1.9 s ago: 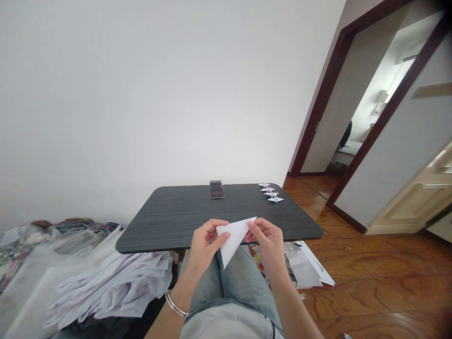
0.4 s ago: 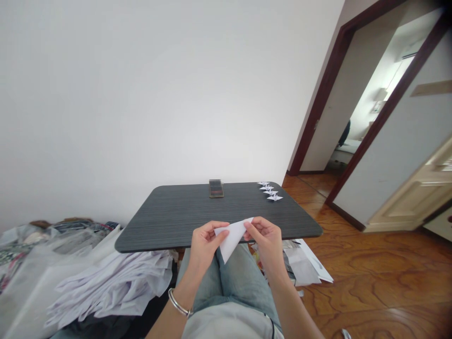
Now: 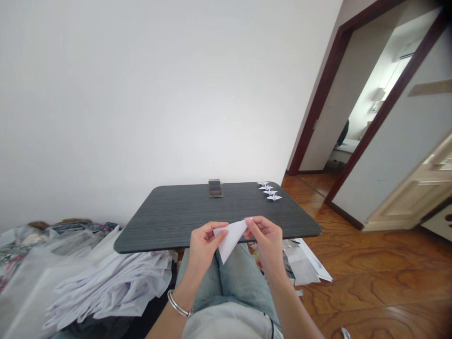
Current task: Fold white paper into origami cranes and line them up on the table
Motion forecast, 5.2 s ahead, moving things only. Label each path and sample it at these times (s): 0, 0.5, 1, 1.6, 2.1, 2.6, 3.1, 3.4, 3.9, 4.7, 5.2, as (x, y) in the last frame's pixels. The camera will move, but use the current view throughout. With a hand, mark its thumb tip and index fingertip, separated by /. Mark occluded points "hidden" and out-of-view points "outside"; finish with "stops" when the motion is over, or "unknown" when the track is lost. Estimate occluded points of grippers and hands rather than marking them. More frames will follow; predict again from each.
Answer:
white folded paper triangle: (229, 236) (229, 236) (229, 238) (229, 237) (229, 238) (228, 238) (229, 239) (229, 239) (229, 238) (224, 234) (227, 216)
left hand: (228, 231)/(228, 226) (227, 230)/(228, 225) (228, 231)/(227, 226) (227, 230)/(226, 225) (228, 232)/(228, 226) (227, 231)/(227, 226) (228, 231)/(227, 226) (228, 231)/(227, 227) (229, 231)/(228, 227) (227, 228)/(224, 218) (223, 224)/(212, 209)
right hand: (247, 220)/(244, 222) (246, 219)/(246, 221) (253, 216)/(246, 220) (247, 219)/(246, 221) (245, 220)/(241, 223) (249, 216)/(239, 219) (246, 219)/(244, 225) (248, 217)/(244, 223) (245, 218)/(244, 226) (235, 232)/(237, 238) (244, 220)/(243, 225)

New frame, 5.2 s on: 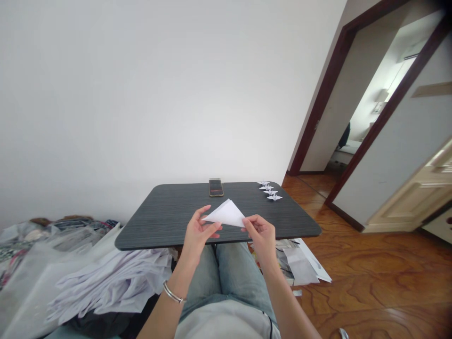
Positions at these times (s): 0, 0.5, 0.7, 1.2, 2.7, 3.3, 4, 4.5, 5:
white folded paper triangle: (227, 215) (221, 212) (221, 212) (222, 215) (222, 219) (223, 219) (222, 220) (223, 225) (225, 233)
left hand: (223, 222)/(212, 207) (222, 217)/(217, 210) (223, 218)/(218, 210) (221, 218)/(218, 211) (209, 214)/(202, 205) (201, 211)/(199, 210) (221, 225)/(215, 213) (224, 228)/(219, 217) (226, 231)/(225, 228)
right hand: (243, 218)/(242, 223) (232, 225)/(233, 231) (231, 226)/(233, 232) (230, 228)/(234, 236) (230, 230)/(232, 240) (231, 232)/(234, 241) (228, 232)/(231, 241) (234, 224)/(234, 220) (233, 225)/(234, 229)

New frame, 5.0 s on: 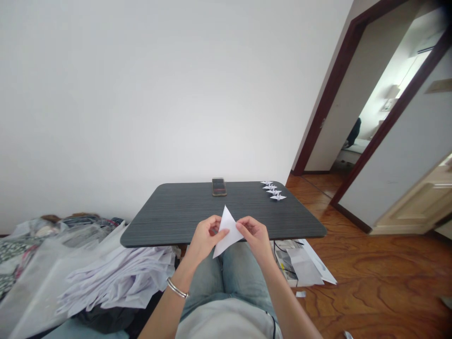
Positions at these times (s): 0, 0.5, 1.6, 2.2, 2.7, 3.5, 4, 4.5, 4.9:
white folded paper triangle: (229, 232) (234, 243) (234, 247) (234, 246) (228, 230) (224, 240) (225, 238) (227, 241) (229, 241)
left hand: (230, 230)/(229, 227) (234, 240)/(232, 242) (237, 244)/(231, 248) (237, 245)/(232, 249) (231, 229)/(228, 231) (222, 220)/(219, 219) (221, 217)/(216, 218) (218, 215)/(214, 223) (219, 219)/(221, 215)
right hand: (237, 224)/(237, 228) (233, 222)/(234, 227) (235, 221)/(238, 228) (237, 217)/(239, 224) (236, 230)/(238, 241) (235, 234)/(236, 249) (236, 233)/(238, 245) (238, 232)/(240, 246) (240, 232)/(242, 247)

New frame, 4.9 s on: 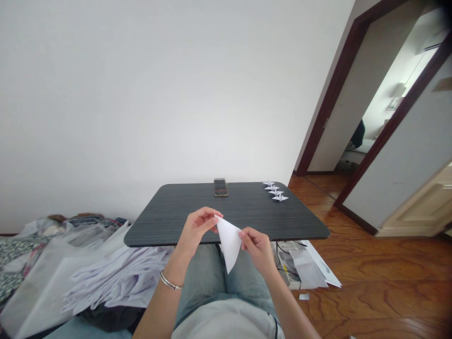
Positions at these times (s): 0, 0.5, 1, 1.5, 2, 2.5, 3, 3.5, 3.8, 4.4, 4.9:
white folded paper triangle: (230, 241) (228, 241) (228, 236) (229, 238) (230, 231) (228, 222) (230, 222) stops
left hand: (219, 218)/(221, 215) (219, 219)/(216, 217) (223, 224)/(221, 212) (230, 240)/(227, 218) (229, 235)/(223, 217) (221, 221)/(220, 214) (224, 225)/(223, 214) (227, 230)/(225, 216) (227, 229)/(225, 215) (217, 221)/(218, 216) (225, 226)/(223, 216)
right hand: (241, 231)/(242, 247) (237, 236)/(239, 244) (234, 235)/(238, 247) (235, 233)/(239, 246) (230, 241)/(227, 241) (236, 232)/(238, 245) (238, 230)/(242, 241) (237, 229)/(242, 241) (234, 232)/(236, 238) (237, 229)/(240, 240) (236, 228)/(240, 239)

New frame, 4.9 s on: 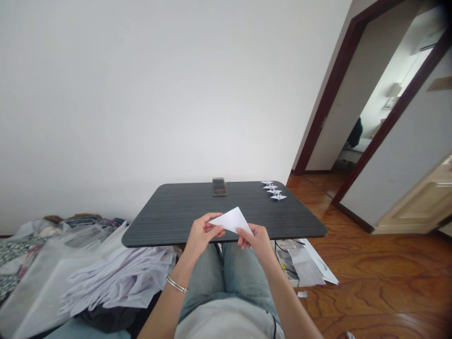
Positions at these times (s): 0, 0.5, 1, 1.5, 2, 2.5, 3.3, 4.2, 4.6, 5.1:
left hand: (225, 226)/(222, 216) (217, 218)/(216, 214) (218, 218)/(217, 212) (224, 225)/(224, 215) (219, 221)/(218, 212) (221, 221)/(219, 212) (219, 224)/(218, 217) (227, 242)/(230, 230) stops
right hand: (236, 228)/(239, 239) (239, 228)/(241, 239) (237, 229)/(240, 240) (236, 231)/(236, 236) (244, 223)/(245, 233) (238, 223)/(236, 226) (238, 222)/(239, 235) (237, 225)/(240, 232) (241, 232)/(235, 225) (238, 240)/(231, 228)

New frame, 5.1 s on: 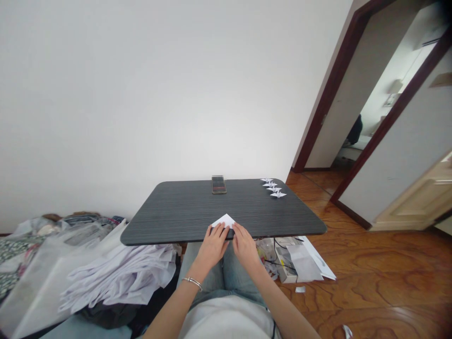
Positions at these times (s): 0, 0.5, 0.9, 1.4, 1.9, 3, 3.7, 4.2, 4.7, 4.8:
left hand: (227, 242)/(230, 228) (225, 241)/(227, 227) (221, 240)/(224, 226) (219, 241)/(222, 228) (218, 242)/(224, 227) (217, 241)/(223, 228) (209, 242)/(212, 230) (227, 247)/(231, 230) (226, 245)/(232, 229) (224, 244)/(231, 229)
right hand: (237, 238)/(231, 226) (236, 235)/(229, 226) (231, 235)/(226, 226) (234, 235)/(233, 227) (230, 237)/(229, 228) (231, 240)/(232, 229) (243, 238)/(243, 228) unknown

